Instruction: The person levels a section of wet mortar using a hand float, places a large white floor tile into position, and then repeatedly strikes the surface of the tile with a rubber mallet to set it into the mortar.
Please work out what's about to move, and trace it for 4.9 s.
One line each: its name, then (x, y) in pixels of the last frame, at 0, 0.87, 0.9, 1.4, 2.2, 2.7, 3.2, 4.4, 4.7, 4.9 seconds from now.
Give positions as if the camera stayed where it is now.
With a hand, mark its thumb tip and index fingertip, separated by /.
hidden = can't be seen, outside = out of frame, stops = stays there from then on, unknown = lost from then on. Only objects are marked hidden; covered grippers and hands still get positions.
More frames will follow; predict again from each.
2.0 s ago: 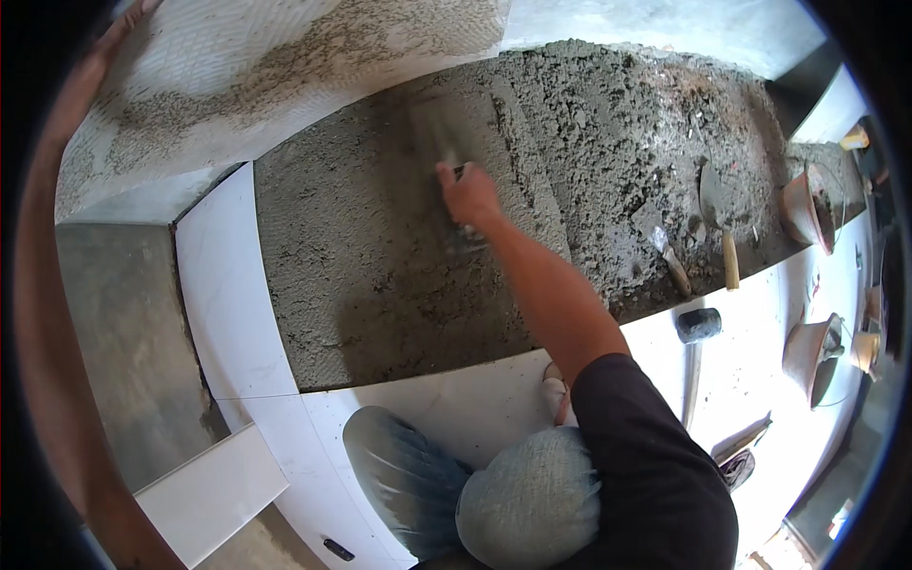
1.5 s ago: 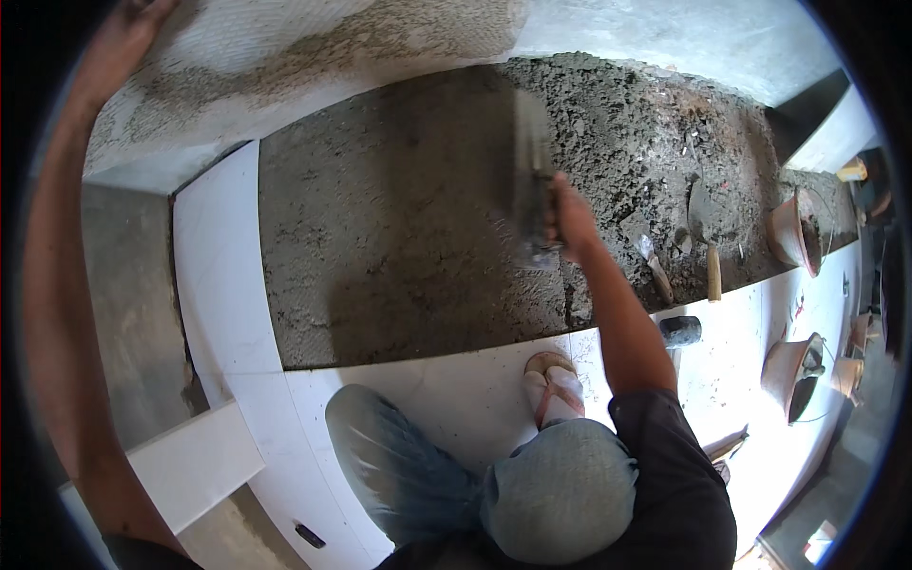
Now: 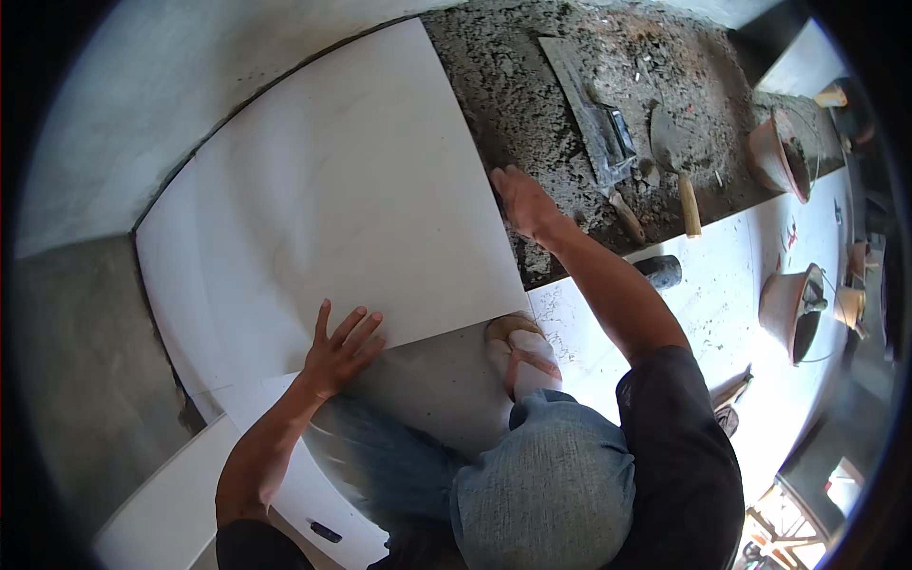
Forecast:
large white floor tile: (363, 199) (368, 203) (368, 204) (351, 204) (341, 198) (343, 202) (339, 201) (349, 200) stops
black rubber mallet with wooden handle: (657, 275) (657, 275) (657, 275) (657, 275) (657, 275) (657, 275) (657, 275) (496, 210) (408, 221) (382, 213)
left hand: (366, 347)/(380, 340) (382, 343)/(385, 325) (382, 343)/(385, 325) (320, 332)/(293, 304) (295, 339)/(271, 346) (291, 338)/(264, 342) (368, 299)/(337, 259) (273, 261)/(243, 256) (326, 278)/(288, 270) (325, 276)/(287, 267)
right hand: (505, 186)/(504, 176) (480, 218)/(495, 228) (481, 220)/(497, 230) (490, 221)/(520, 215) (527, 220)/(552, 239) (521, 233)/(549, 241) (588, 247)/(602, 258) (535, 265)/(543, 265) (465, 257)/(484, 252) (439, 247)/(460, 243)

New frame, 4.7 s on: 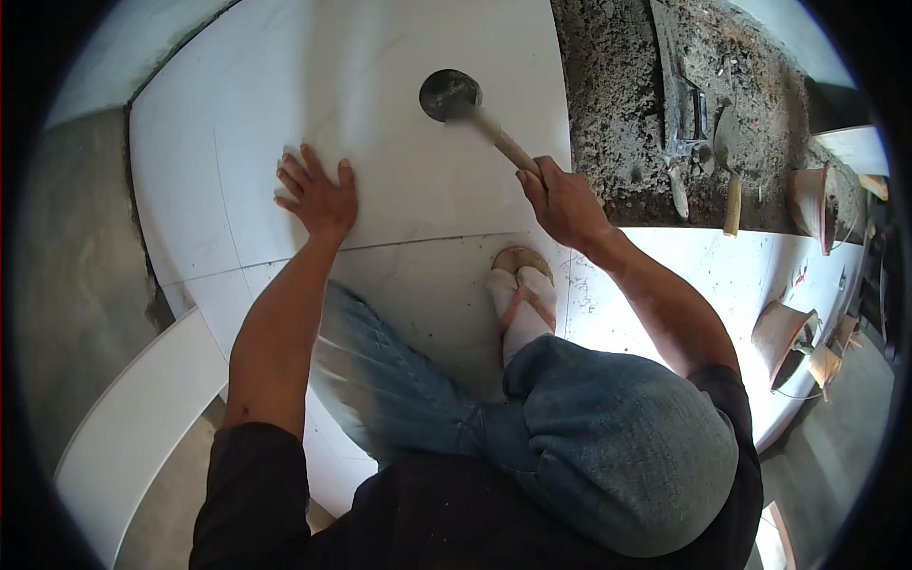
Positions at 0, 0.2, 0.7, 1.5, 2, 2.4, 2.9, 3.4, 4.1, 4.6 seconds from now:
black rubber mallet with wooden handle: (476, 117) (450, 99) outside outside outside (369, 0) outside outside outside (361, 14)
left hand: (345, 164)/(303, 148) (345, 161)/(302, 144) (317, 126)/(281, 110) unknown
right hand: (523, 174)/(540, 175) (499, 155)/(518, 158) (403, 49)/(419, 51) (404, 45)/(419, 74) (418, 62)/(429, 91) (403, 50)/(414, 80) (420, 37)/(437, 74) (453, 48)/(442, 84) (399, 44)/(402, 82) (395, 57)/(396, 97)

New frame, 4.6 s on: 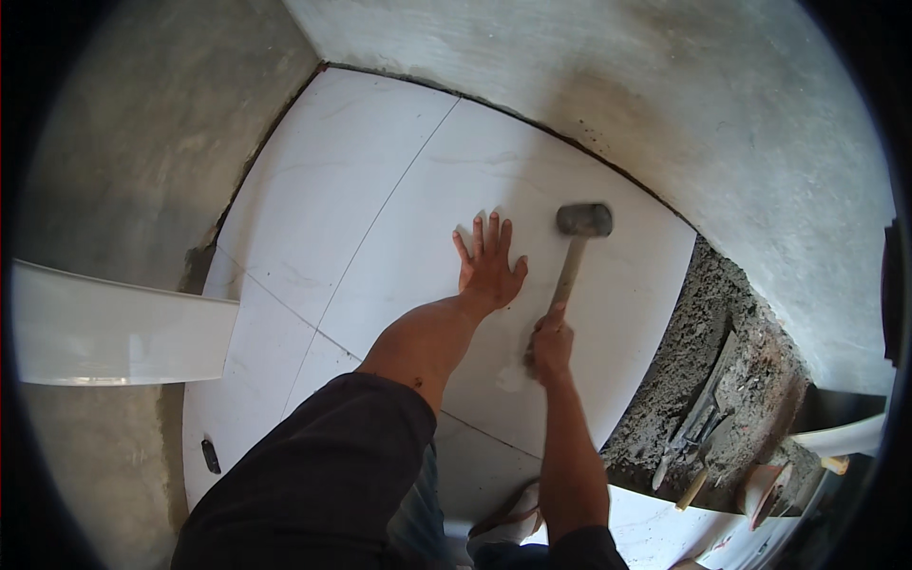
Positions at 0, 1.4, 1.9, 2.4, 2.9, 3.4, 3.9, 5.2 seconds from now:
black rubber mallet with wooden handle: (576, 249) (563, 229) (579, 232) (574, 234) (582, 250) (582, 303) (557, 293) (544, 329)
right hand: (568, 299)/(544, 324) (553, 306)/(538, 329) (546, 312)/(532, 328) (547, 305)/(527, 324) (558, 312)/(539, 332) (581, 334)/(560, 367) (540, 367)/(520, 393) (541, 395)/(538, 420)

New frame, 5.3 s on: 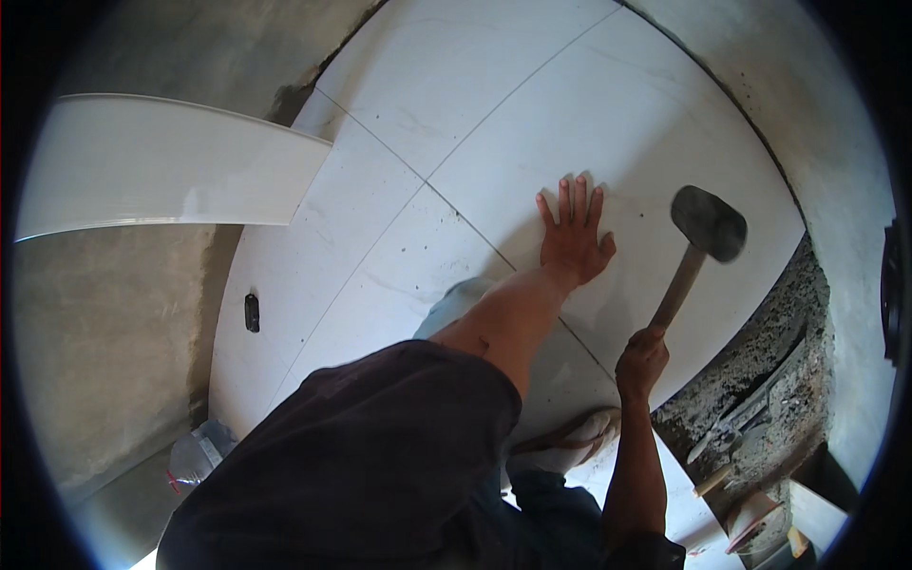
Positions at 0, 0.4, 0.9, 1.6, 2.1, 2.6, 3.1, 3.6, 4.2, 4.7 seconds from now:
black rubber mallet with wooden handle: (693, 259) (672, 261) (667, 275) (656, 244) (653, 245) (633, 248) (653, 231) (665, 208) (660, 198) (668, 219)
right hand: (651, 319)/(629, 345) (658, 327)/(650, 344) (673, 325)/(684, 325) (657, 314)/(664, 319) (663, 321)/(665, 328) (656, 311)/(657, 315) (672, 294)/(669, 298) (676, 278)/(675, 286) (676, 277)/(673, 283) (681, 285)/(680, 289)

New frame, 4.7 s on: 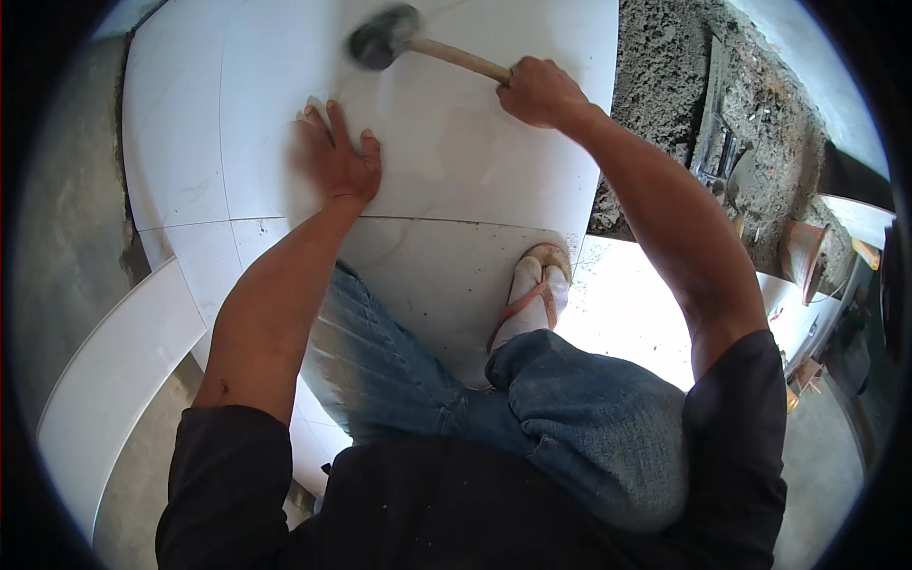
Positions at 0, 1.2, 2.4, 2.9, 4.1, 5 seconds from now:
black rubber mallet with wooden handle: (416, 44) (408, 43) (519, 20) (466, 54) (481, 60) (468, 103)
left hand: (366, 134)/(328, 104) (462, 173)/(438, 123) unknown
right hand: (491, 83)/(502, 87) (507, 107)/(517, 112) (542, 89)/(559, 102) (537, 97)/(547, 102) (561, 131)/(566, 136) (544, 145)/(549, 146)

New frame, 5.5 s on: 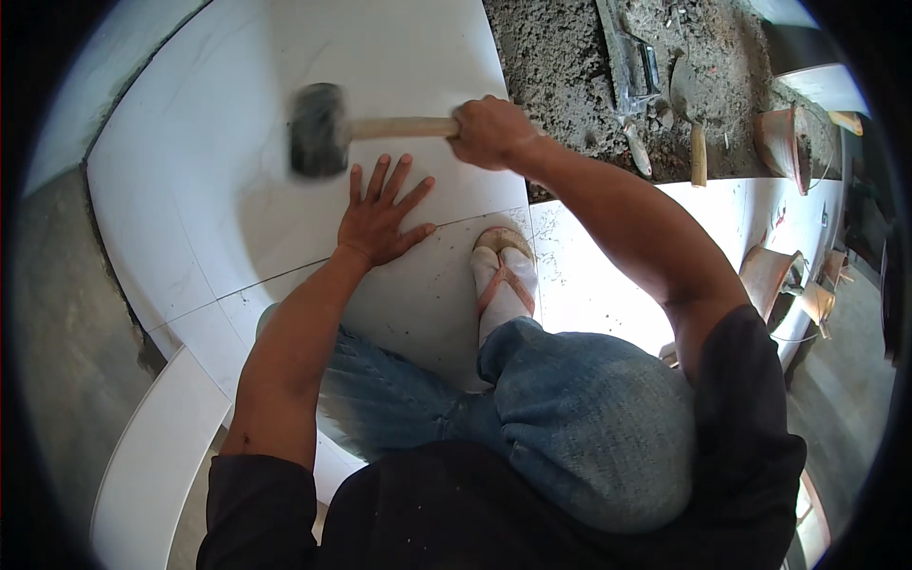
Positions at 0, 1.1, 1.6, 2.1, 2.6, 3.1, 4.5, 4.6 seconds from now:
black rubber mallet with wooden handle: (356, 130) (349, 54) (393, 92) (276, 54) (329, 121) (306, 43) (367, 126) (403, 91)
right hand: (440, 137)/(453, 135) (406, 107)/(447, 122) (436, 106)/(472, 126) (353, 101)/(401, 123) (399, 130)/(438, 129) (389, 99)/(426, 121) (445, 153)/(470, 167) (452, 144)/(479, 162)

